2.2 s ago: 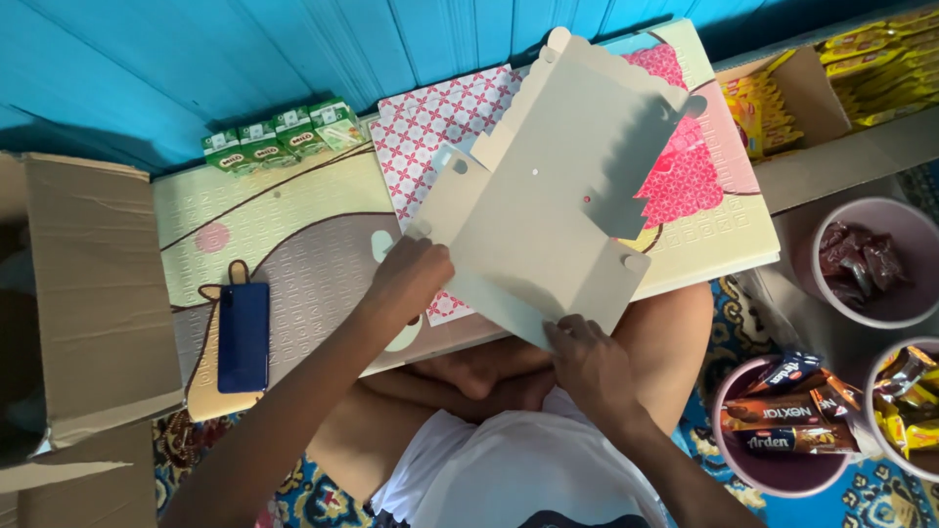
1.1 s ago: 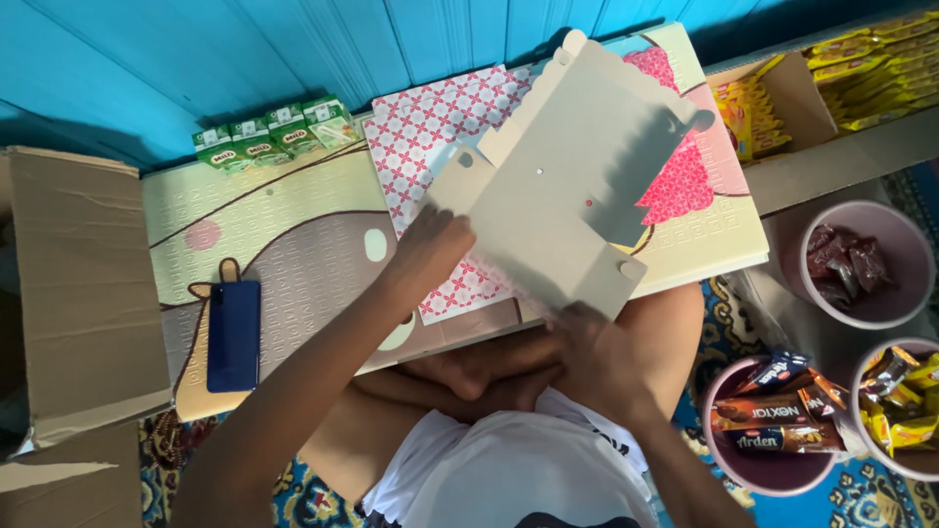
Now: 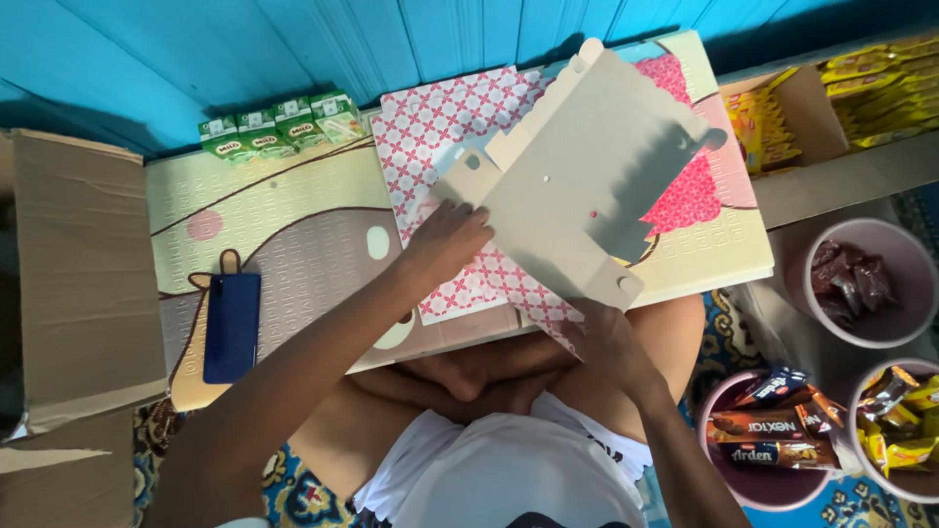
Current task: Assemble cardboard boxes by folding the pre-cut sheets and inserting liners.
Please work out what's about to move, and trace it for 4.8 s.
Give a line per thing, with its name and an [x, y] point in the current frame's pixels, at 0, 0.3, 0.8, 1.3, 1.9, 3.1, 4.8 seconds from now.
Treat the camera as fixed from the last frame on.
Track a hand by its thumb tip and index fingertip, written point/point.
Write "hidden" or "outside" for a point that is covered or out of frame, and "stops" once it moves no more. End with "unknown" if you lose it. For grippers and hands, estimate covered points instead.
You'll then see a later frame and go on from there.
pre-cut cardboard box sheet with pink pattern: [565, 201] [565, 202] [562, 202] [565, 200] [566, 199] [507, 236] [507, 232]
left hand: [468, 256]/[478, 242] [469, 246]/[492, 221] [518, 300]/[524, 225] [531, 317]/[535, 222] [493, 288]/[507, 202] [409, 289]/[372, 254] [416, 245]/[366, 219]
right hand: [556, 322]/[562, 298] [554, 316]/[561, 288] [552, 316]/[560, 290] [554, 319]/[563, 292] [553, 316]/[563, 287] [416, 268]/[411, 230] [408, 240]/[389, 202]

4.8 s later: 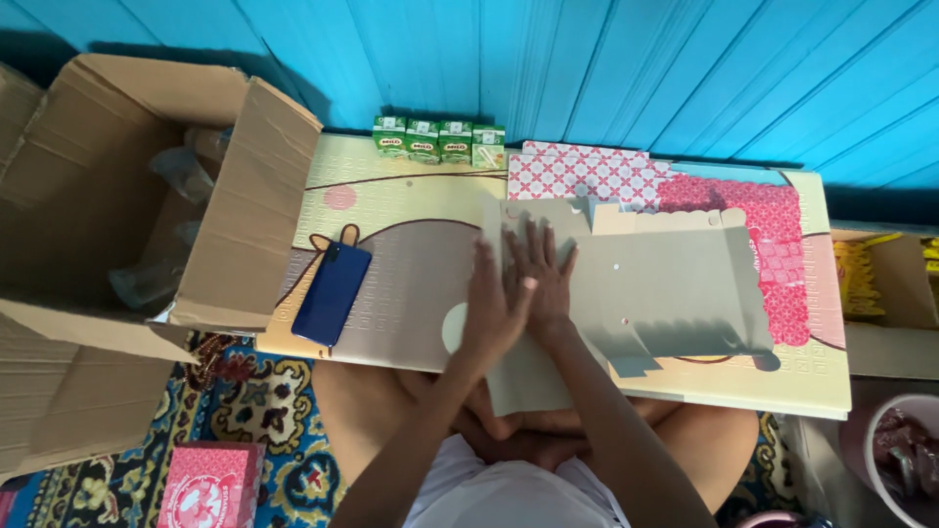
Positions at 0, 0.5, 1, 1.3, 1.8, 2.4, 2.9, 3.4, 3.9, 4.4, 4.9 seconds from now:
left hand: [533, 277]/[491, 240] [515, 286]/[469, 253] [550, 290]/[511, 244] [488, 324]/[447, 286] [556, 339]/[531, 290] [544, 350]/[530, 292] [487, 386]/[466, 319] [527, 385]/[518, 326] [560, 386]/[539, 335] [549, 385]/[536, 329] [539, 377]/[522, 314]
right hand: [511, 270]/[506, 232] [511, 268]/[505, 230] [512, 269]/[510, 235] [512, 268]/[508, 234] [520, 324]/[522, 281] [518, 322]/[518, 285] [516, 336]/[518, 300] [520, 357]/[516, 315] [521, 352]/[523, 314] [517, 351]/[518, 314] [518, 352]/[515, 311]

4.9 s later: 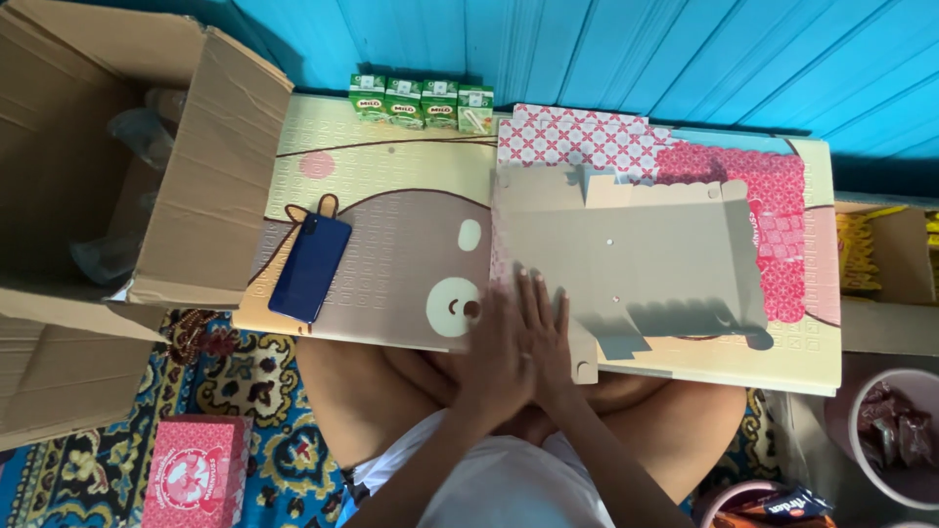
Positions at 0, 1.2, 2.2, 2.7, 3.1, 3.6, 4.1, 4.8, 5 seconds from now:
left hand: [524, 352]/[507, 287] [530, 344]/[512, 284] [518, 316]/[494, 265] [516, 291]/[487, 242] [483, 287]/[449, 244] [506, 285]/[473, 239] [529, 263]/[500, 212] [502, 257]/[476, 211] [495, 259]/[462, 213]
right hand: [504, 326]/[501, 284] [503, 331]/[502, 286] [492, 279]/[494, 239] [499, 244]/[492, 207] [497, 244]/[490, 204] [489, 243]/[492, 204] [491, 229]/[490, 191] stops

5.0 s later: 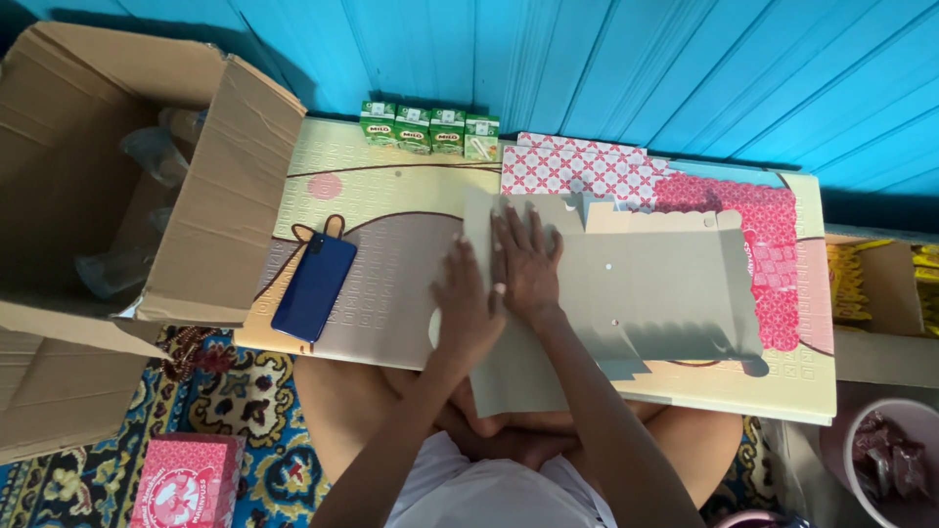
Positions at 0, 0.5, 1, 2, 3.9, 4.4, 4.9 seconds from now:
pre-cut cardboard box sheet with pink pattern: [603, 293] [603, 295] [603, 302] [561, 309] [533, 291] [558, 299] [537, 305]
left hand: [501, 286]/[470, 241] [495, 302]/[471, 250] [494, 365]/[454, 318] [485, 404]/[461, 342] unknown
right hand: [498, 250]/[492, 215] [498, 249]/[493, 218] [520, 245]/[519, 222] [463, 358]/[462, 318] [694, 290]/[712, 286] [695, 284]/[706, 308] [681, 289]/[689, 296]

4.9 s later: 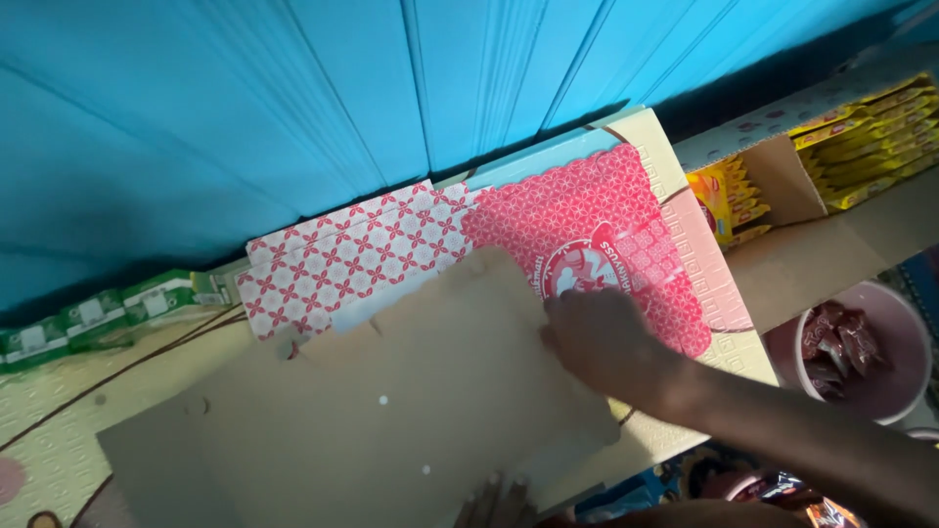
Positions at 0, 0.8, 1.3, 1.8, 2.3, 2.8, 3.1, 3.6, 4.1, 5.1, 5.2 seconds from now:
pre-cut cardboard box sheet with pink pattern: [389, 437] [393, 418] [394, 415] [392, 414] [392, 413] [391, 415] [391, 410] [393, 410] [394, 409] [393, 418] [391, 417]
left hand: [530, 517]/[530, 495] outside/[525, 463] [541, 527]/[529, 460] outside/[527, 461] outside/[529, 457] [533, 519]/[526, 456] [538, 503]/[526, 456] [539, 497]/[527, 462] [542, 512]/[529, 456] [539, 526]/[529, 460] [538, 526]/[530, 459]
right hand: [547, 328]/[563, 326] [590, 374]/[577, 334] [580, 367]/[559, 340] [564, 323]/[557, 322] [535, 308]/[526, 276] [496, 236]/[506, 231] [506, 229]/[508, 228] [510, 251]/[505, 233] [527, 287]/[506, 261] [566, 358]/[540, 319] [569, 364]/[542, 325]

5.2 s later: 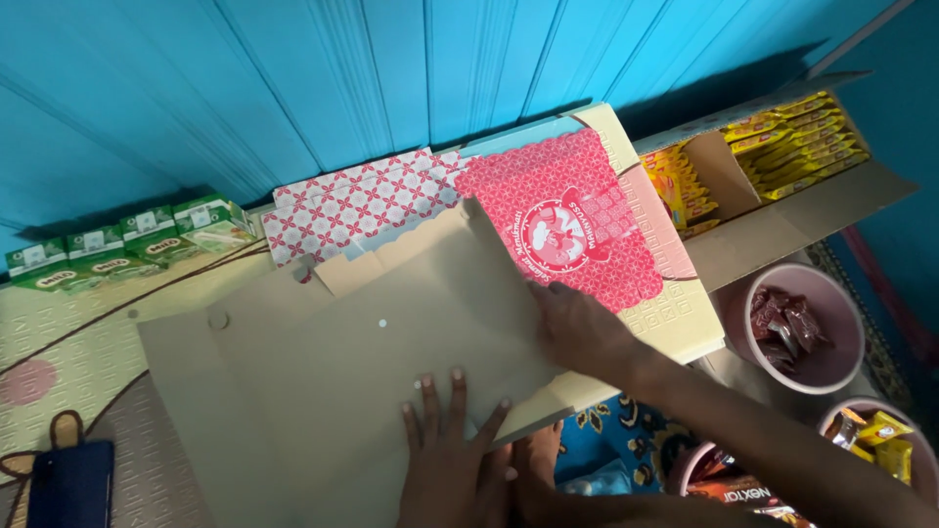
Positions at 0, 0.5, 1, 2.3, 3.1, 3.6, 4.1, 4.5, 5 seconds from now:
left hand: [515, 473]/[508, 402] [515, 472]/[508, 402] [514, 469]/[507, 402] [390, 324]/[380, 279] [390, 321]/[381, 278] [388, 321]/[379, 275] [390, 318]/[380, 276] [390, 319]/[380, 276] [393, 329]/[387, 287]
right hand: [543, 317]/[520, 282] [557, 328]/[531, 292] [550, 324]/[532, 303] [505, 289]/[514, 256] [503, 311]/[493, 253] [498, 330]/[484, 258] [495, 335]/[481, 259] [503, 329]/[495, 257] [503, 327]/[495, 256]

